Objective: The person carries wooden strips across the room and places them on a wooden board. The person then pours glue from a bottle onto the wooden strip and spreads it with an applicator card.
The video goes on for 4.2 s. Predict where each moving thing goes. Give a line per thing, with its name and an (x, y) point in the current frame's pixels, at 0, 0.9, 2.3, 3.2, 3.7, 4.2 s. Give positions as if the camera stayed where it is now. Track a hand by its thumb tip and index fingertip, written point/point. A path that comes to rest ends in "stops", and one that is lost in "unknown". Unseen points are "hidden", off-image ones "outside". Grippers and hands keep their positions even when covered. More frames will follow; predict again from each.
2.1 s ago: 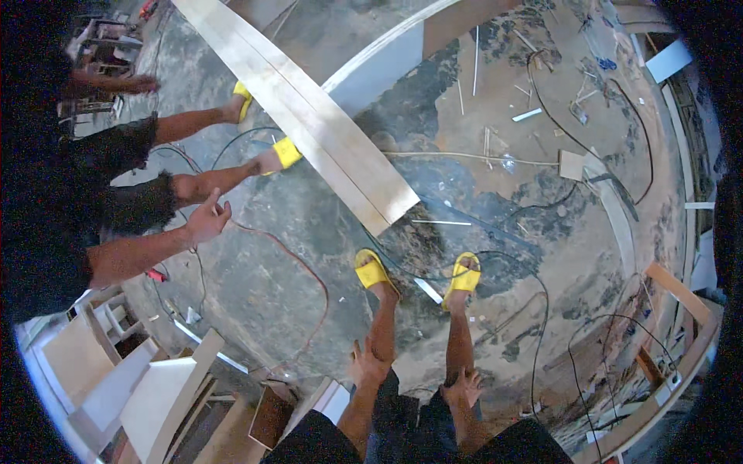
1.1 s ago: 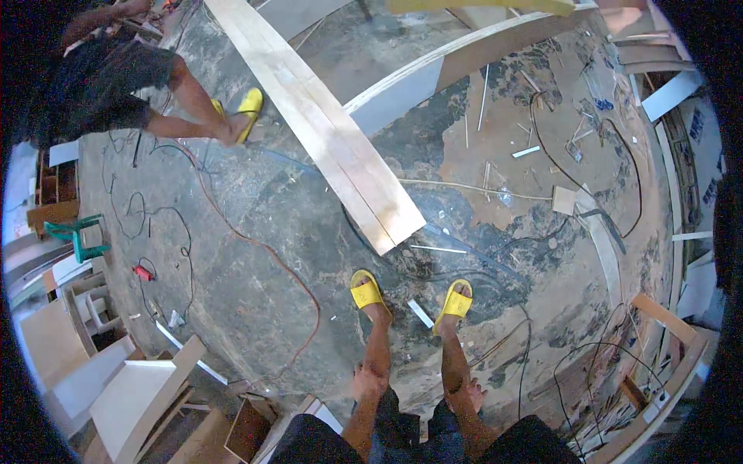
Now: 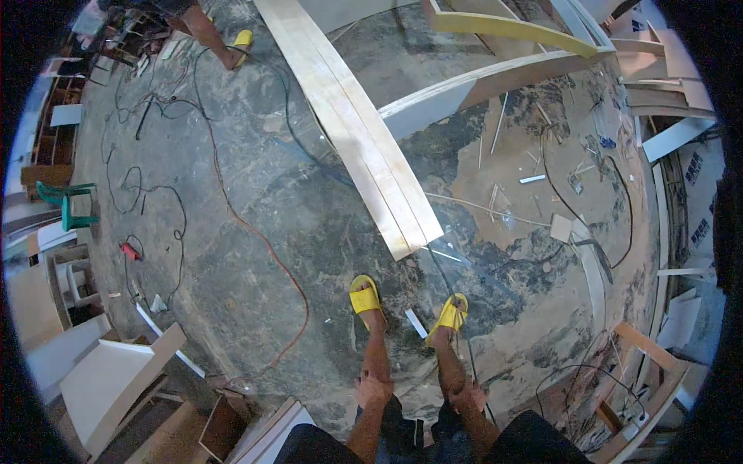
long pale wooden strip: (345, 122) (345, 122) (345, 122) (345, 122) (255, 10) (289, 24)
long pale wooden strip: (360, 116) (360, 116) (360, 116) (360, 116) (266, 4) (301, 19)
left hand: (390, 382)/(369, 370) (383, 386)/(367, 381) (373, 387)/(354, 371) (201, 365)/(204, 358) (119, 111)/(127, 114) (153, 53)/(156, 62)
right hand: (451, 394)/(470, 377) (447, 402)/(469, 382) (459, 397)/(472, 393) (449, 327)/(454, 333) (331, 49)/(341, 47) (285, 43)/(295, 53)

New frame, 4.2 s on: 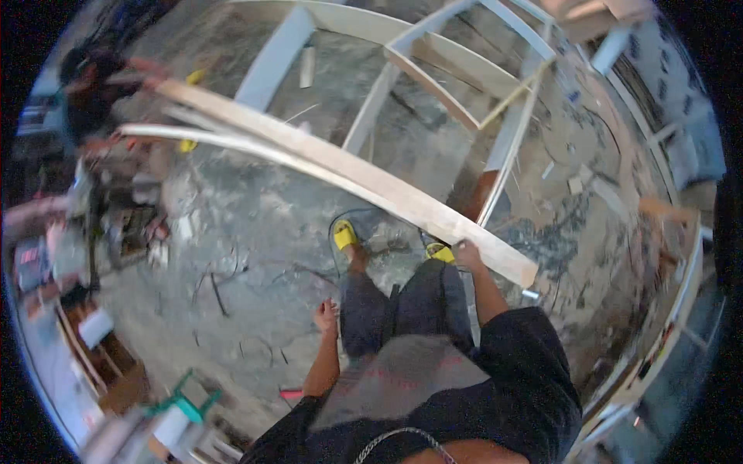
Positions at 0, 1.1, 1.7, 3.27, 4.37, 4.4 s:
long pale wooden strip: (313, 171) (327, 207) (302, 283) (324, 227) (377, 276) (376, 276)
long pale wooden strip: (339, 167) (359, 183) (366, 161) (280, 225) (325, 264) (325, 264)
long pale wooden strip: (345, 158) (373, 164) (378, 146) hidden hidden hidden
left hand: (331, 294)/(332, 295) (365, 179)/(369, 182) (341, 240)/(345, 249) (285, 438)/(356, 365) (370, 392)/(390, 379) (366, 395)/(391, 378)
right hand: (452, 241)/(455, 240) (418, 195)/(433, 191) (412, 175)/(429, 179) (586, 420)/(594, 398) (599, 384)/(605, 372) (598, 385)/(604, 372)

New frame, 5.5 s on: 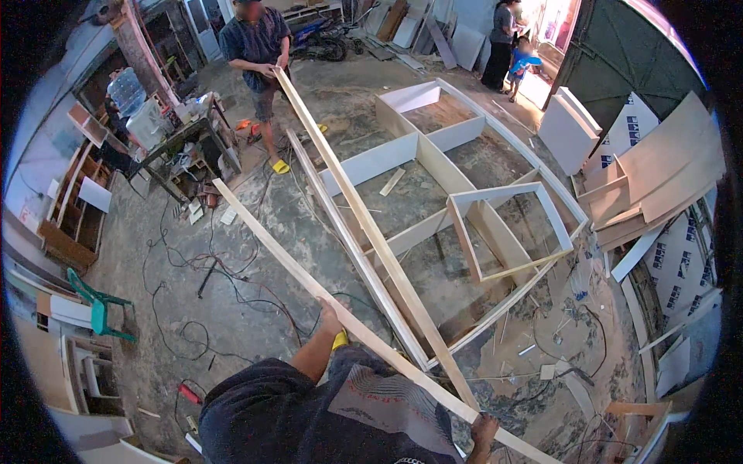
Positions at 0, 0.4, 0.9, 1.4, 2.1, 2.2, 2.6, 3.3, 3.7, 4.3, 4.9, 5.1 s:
long pale wooden strip: (348, 321) (353, 323) (353, 324) (361, 316) (397, 271) (415, 262) (461, 226) (441, 266) (447, 287) stops
long pale wooden strip: (369, 232) (369, 232) (369, 232) (369, 232) (369, 232) (369, 232) (369, 232) (401, 250) (412, 276) (421, 303) (406, 362) (362, 392)
long pale wooden strip: (375, 229) (375, 229) (375, 229) (375, 229) (375, 229) (375, 229) (375, 229) (375, 229) (424, 287) (427, 313) (411, 354) (379, 375)
left hand: (317, 297)/(340, 297) (316, 297)/(340, 297) (318, 296)/(342, 298) (324, 291)/(350, 289) (384, 269)/(399, 273) (393, 271)/(405, 277) (372, 291)/(374, 300) (393, 260)/(402, 266) (400, 267)/(405, 275) (415, 322)/(416, 325) (409, 385)/(414, 386) (373, 403)/(384, 406)
right hand: (478, 418)/(481, 415) (478, 418)/(480, 414) (478, 418)/(480, 413) (473, 420)/(481, 413) (481, 409)/(484, 406) (484, 403)/(490, 398) (493, 318)/(499, 313) (442, 277)/(451, 272) (439, 310)/(447, 313) (438, 332)/(439, 338) (436, 399)/(437, 402) (402, 427)/(405, 430)

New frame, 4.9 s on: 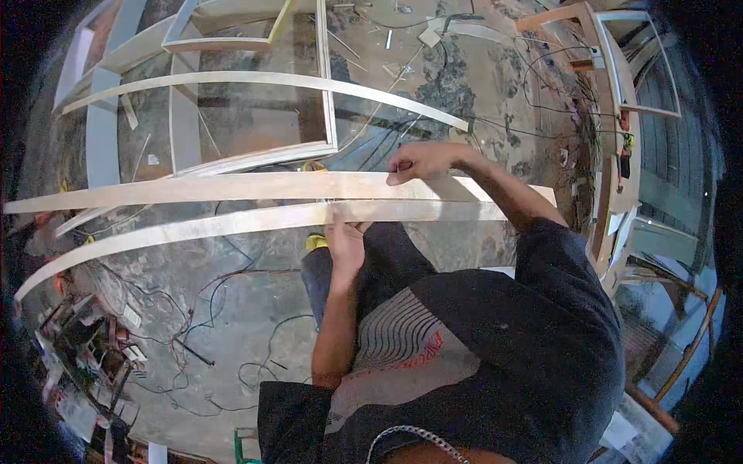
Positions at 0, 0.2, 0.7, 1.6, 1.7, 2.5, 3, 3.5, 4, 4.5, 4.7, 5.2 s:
long pale wooden strip: (284, 217) (302, 306) (335, 421) (312, 350) (324, 346) (444, 245) (499, 219) (550, 240) (587, 224) (594, 218) (599, 220) (604, 219)
long pale wooden strip: (284, 186) (295, 265) (300, 282) (216, 284) (242, 285) (487, 199) (557, 212) (586, 228) (619, 219) (631, 211) (635, 214) (638, 218)
left hand: (339, 208)/(346, 197) (343, 292)/(356, 270) (417, 384)/(414, 375) (453, 284)/(467, 265) (464, 280)/(473, 259) (510, 221)/(497, 212) (537, 222)/(517, 208) (577, 237)/(565, 229) (602, 220)/(594, 211) (608, 218)/(597, 206) (614, 220)/(602, 207) (619, 220)/(608, 207)
right hand: (388, 184)/(394, 181) (408, 268)/(414, 260) (434, 275)/(438, 259) (544, 200)/(534, 185) (550, 209)/(537, 190) (570, 200)/(547, 179) (584, 212)/(567, 197) (597, 227)/(587, 214) (616, 219)/(610, 210) (625, 213)/(615, 202) (627, 213)/(618, 203) (628, 216)/(620, 207)

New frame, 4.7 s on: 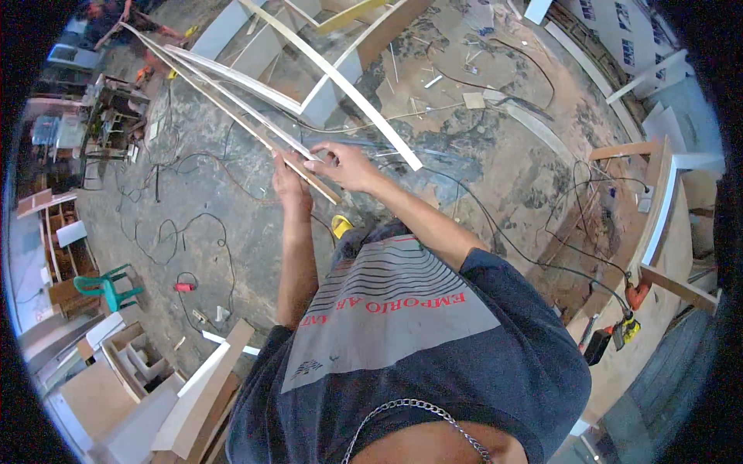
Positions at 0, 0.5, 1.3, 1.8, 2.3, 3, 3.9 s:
long pale wooden strip: (232, 117) (226, 110) (211, 102) (201, 103) (205, 109) (212, 107) (200, 76)
long pale wooden strip: (244, 107) (234, 107) (216, 95) (202, 96) (210, 101) (216, 100) (204, 68)
left hand: (272, 154)/(289, 147) (266, 148)/(286, 139) (252, 137)/(270, 129) (251, 142)/(268, 131) (254, 139)/(270, 128) (257, 139)/(278, 123) (230, 100)/(259, 77)
right hand: (308, 168)/(315, 153) (302, 169)/(306, 154) (289, 164)/(296, 150) (289, 169)/(296, 151) (295, 165)/(303, 151) (314, 175)/(322, 151) (310, 132)/(313, 109)

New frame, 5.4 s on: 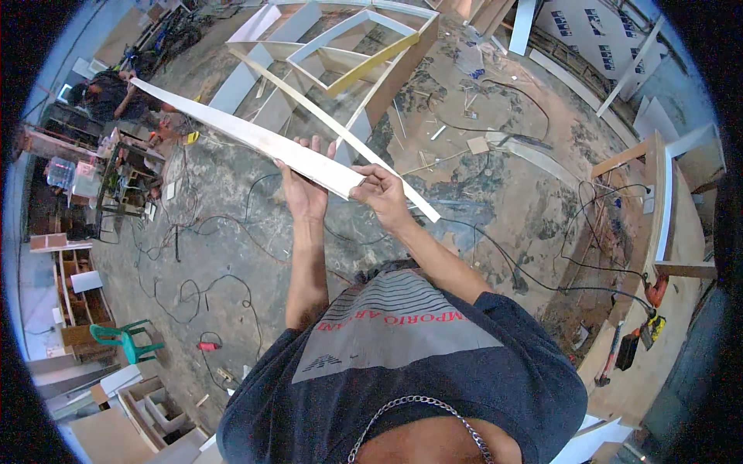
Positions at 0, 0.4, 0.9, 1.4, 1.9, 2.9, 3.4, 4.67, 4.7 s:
long pale wooden strip: (250, 139) (231, 152) (206, 164) (189, 186) (161, 202) (148, 218) (146, 220) (170, 97) (171, 94)
long pale wooden strip: (252, 133) (233, 146) (207, 158) (189, 182) (162, 197) (148, 214) (146, 217) (172, 94) (172, 92)
left hand: (274, 160)/(299, 140) (265, 170)/(284, 151) (255, 185)/(269, 168) (222, 201)/(233, 182) (199, 218)/(193, 204) (186, 235)/(182, 230) (184, 233)/(187, 230) (192, 130)/(210, 112) (193, 130)/(211, 111)
right hand: (351, 192)/(354, 169) (339, 207)/(344, 185) (318, 227)/(326, 206) (270, 242)/(275, 219) (232, 270)/(241, 254) (207, 276)/(220, 272) (201, 280)/(203, 269) (234, 129)/(239, 139) (233, 127)/(238, 137)

